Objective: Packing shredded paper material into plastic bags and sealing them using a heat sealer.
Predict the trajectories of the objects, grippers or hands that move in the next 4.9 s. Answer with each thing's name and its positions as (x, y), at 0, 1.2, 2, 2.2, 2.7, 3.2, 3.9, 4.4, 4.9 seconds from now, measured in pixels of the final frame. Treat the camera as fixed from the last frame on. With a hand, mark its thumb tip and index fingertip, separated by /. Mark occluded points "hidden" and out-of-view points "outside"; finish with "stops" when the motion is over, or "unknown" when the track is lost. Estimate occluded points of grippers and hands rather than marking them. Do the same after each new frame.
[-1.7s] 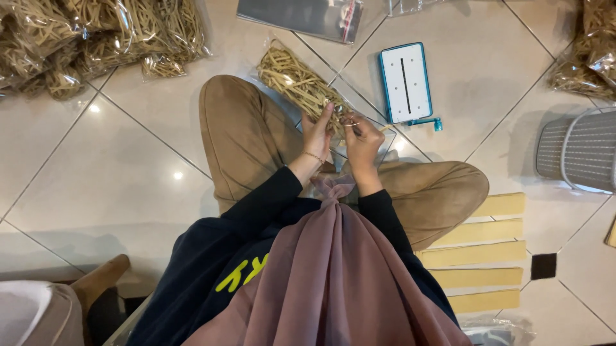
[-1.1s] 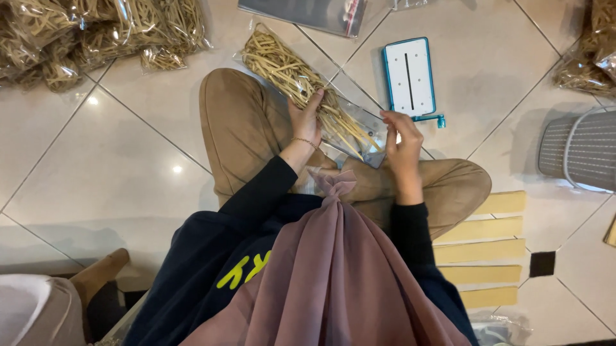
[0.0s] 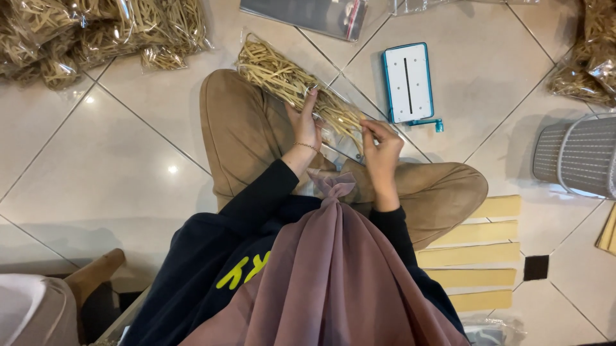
clear plastic bag of shredded paper: (296, 85) (306, 83) (303, 86) (304, 84) (318, 78) (321, 74) (312, 74) stops
left hand: (312, 92)/(286, 102) (338, 100)/(310, 92) (330, 92)/(303, 89) (333, 94)/(305, 90) (352, 105)/(324, 86) (362, 120)/(328, 94) (344, 113)/(316, 98) (341, 102)/(324, 91) (339, 109)/(335, 105)
right hand: (365, 129)/(359, 123) (358, 121)/(356, 122) (339, 137)/(362, 115) (344, 134)/(359, 118) (346, 124)/(348, 123) (356, 120)/(352, 117) (350, 122)/(349, 115) (353, 122)/(353, 123) (346, 132)/(350, 120)

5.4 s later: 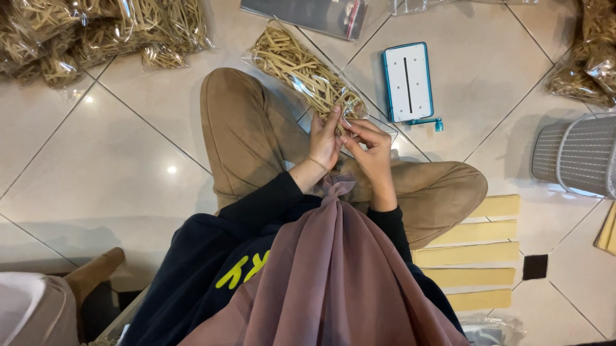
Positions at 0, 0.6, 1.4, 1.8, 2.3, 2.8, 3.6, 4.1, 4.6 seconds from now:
clear plastic bag of shredded paper: (308, 74) (308, 75) (300, 77) (262, 69) (284, 76) (284, 87) (287, 81) (297, 89) (297, 84)
left hand: (337, 105)/(333, 101) (338, 109)/(334, 106) (339, 104)/(327, 100) (296, 81)/(288, 76) (311, 102)/(303, 103) (307, 120)/(303, 117) (308, 111)/(302, 108) (314, 109)/(309, 112) (324, 109)/(307, 109)
right hand: (339, 136)/(342, 120) (346, 130)/(342, 122) (341, 123)/(345, 110) (385, 128)/(373, 118) (373, 112)/(369, 99) (356, 109)/(356, 108) (361, 138)/(357, 134) (347, 139)/(342, 136) (338, 142)/(335, 127)

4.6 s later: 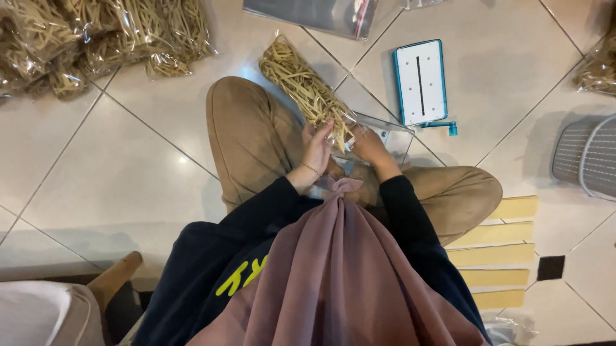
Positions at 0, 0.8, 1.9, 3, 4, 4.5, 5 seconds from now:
clear plastic bag of shredded paper: (305, 90) (306, 87) (310, 134) (307, 86) (293, 96) (298, 97) (299, 95)
left hand: (333, 118)/(316, 115) (329, 116)/(318, 116) (333, 160)/(326, 162) (334, 117)/(320, 108) (318, 116)/(308, 114) (324, 117)/(313, 115) (322, 115)/(313, 114)
right hand: (349, 146)/(345, 129) (343, 147)/(344, 139) (342, 137)/(345, 137) (355, 151)/(354, 146) (330, 153)/(334, 155) (337, 153)/(339, 156) (353, 167)/(344, 161)

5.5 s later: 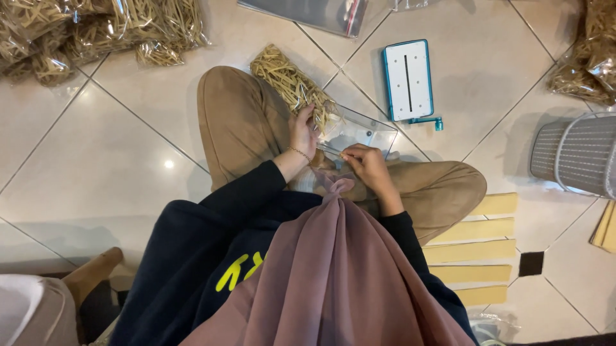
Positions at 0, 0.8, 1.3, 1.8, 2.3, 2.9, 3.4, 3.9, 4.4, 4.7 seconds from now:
clear plastic bag of shredded paper: (294, 88) (298, 74) (304, 81) (304, 81) (312, 78) (316, 73) (292, 73) (296, 76) (298, 73) (300, 71)
left hand: (312, 103)/(307, 104) (329, 102)/(308, 95) (348, 112)/(319, 99) (339, 108)/(320, 99) (340, 100)/(331, 98) (352, 113)/(340, 103) (324, 99)/(313, 93) (316, 101)/(313, 102) (315, 100)/(314, 101) (315, 98)/(314, 96)
right hand: (343, 157)/(340, 154) (360, 133)/(354, 134) (356, 120)/(351, 115) (360, 126)/(356, 114) (351, 125)/(348, 120) (357, 121)/(385, 100) (359, 135)/(355, 131) (351, 138)/(348, 135) (349, 135)/(350, 136) (347, 134)/(347, 137)

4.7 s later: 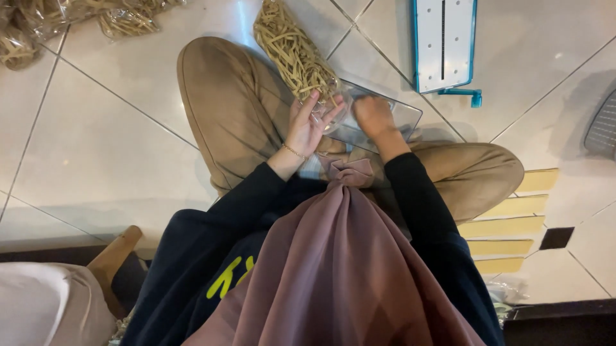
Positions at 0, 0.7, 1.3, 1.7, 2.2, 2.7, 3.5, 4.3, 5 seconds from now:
clear plastic bag of shredded paper: (297, 53) (294, 57) (293, 58) (273, 51) (285, 58) (285, 59) (286, 62) (285, 57) (300, 64)
left hand: (316, 89)/(316, 83) (315, 92)/(315, 87) (312, 88)/(312, 89) (295, 75)/(295, 78) (304, 79)/(303, 83) (305, 81)/(302, 85) (307, 82)/(304, 86) (306, 85)/(304, 87) (327, 89)/(325, 82)
right hand: (361, 110)/(360, 113) (337, 119)/(336, 102) (367, 116)/(356, 107) (361, 118)/(344, 110) (346, 123)/(335, 123) (351, 120)/(339, 117) (353, 125)/(330, 124) (350, 153)/(347, 143) (350, 126)/(355, 123)

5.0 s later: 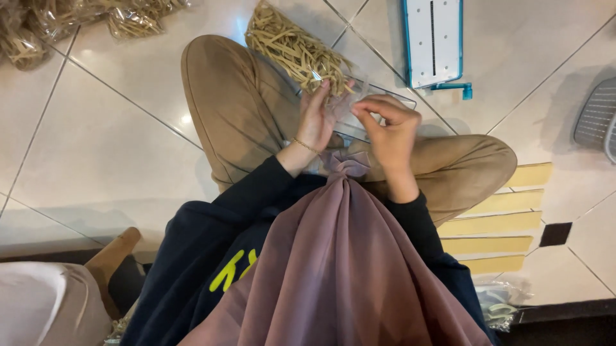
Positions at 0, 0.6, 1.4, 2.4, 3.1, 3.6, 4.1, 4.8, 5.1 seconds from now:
clear plastic bag of shredded paper: (300, 54) (318, 75) (391, 176) (384, 191) (363, 184) (363, 181) (356, 183) (363, 183) (358, 176)
left hand: (327, 77)/(324, 73) (343, 94)/(346, 96) (340, 190)/(338, 145) (397, 204)/(397, 166) (376, 194)/(379, 157) (372, 187)/(375, 161) (372, 190)/(376, 164) (376, 181)/(381, 162) (369, 176)/(375, 154)
right hand: (349, 109)/(354, 105) (402, 112)/(410, 110) (442, 171)/(452, 139) (385, 220)/(395, 195) (384, 209)/(369, 185) (382, 180)/(371, 176) (366, 183)/(359, 186) (374, 181)/(371, 181) (375, 163)/(372, 165)

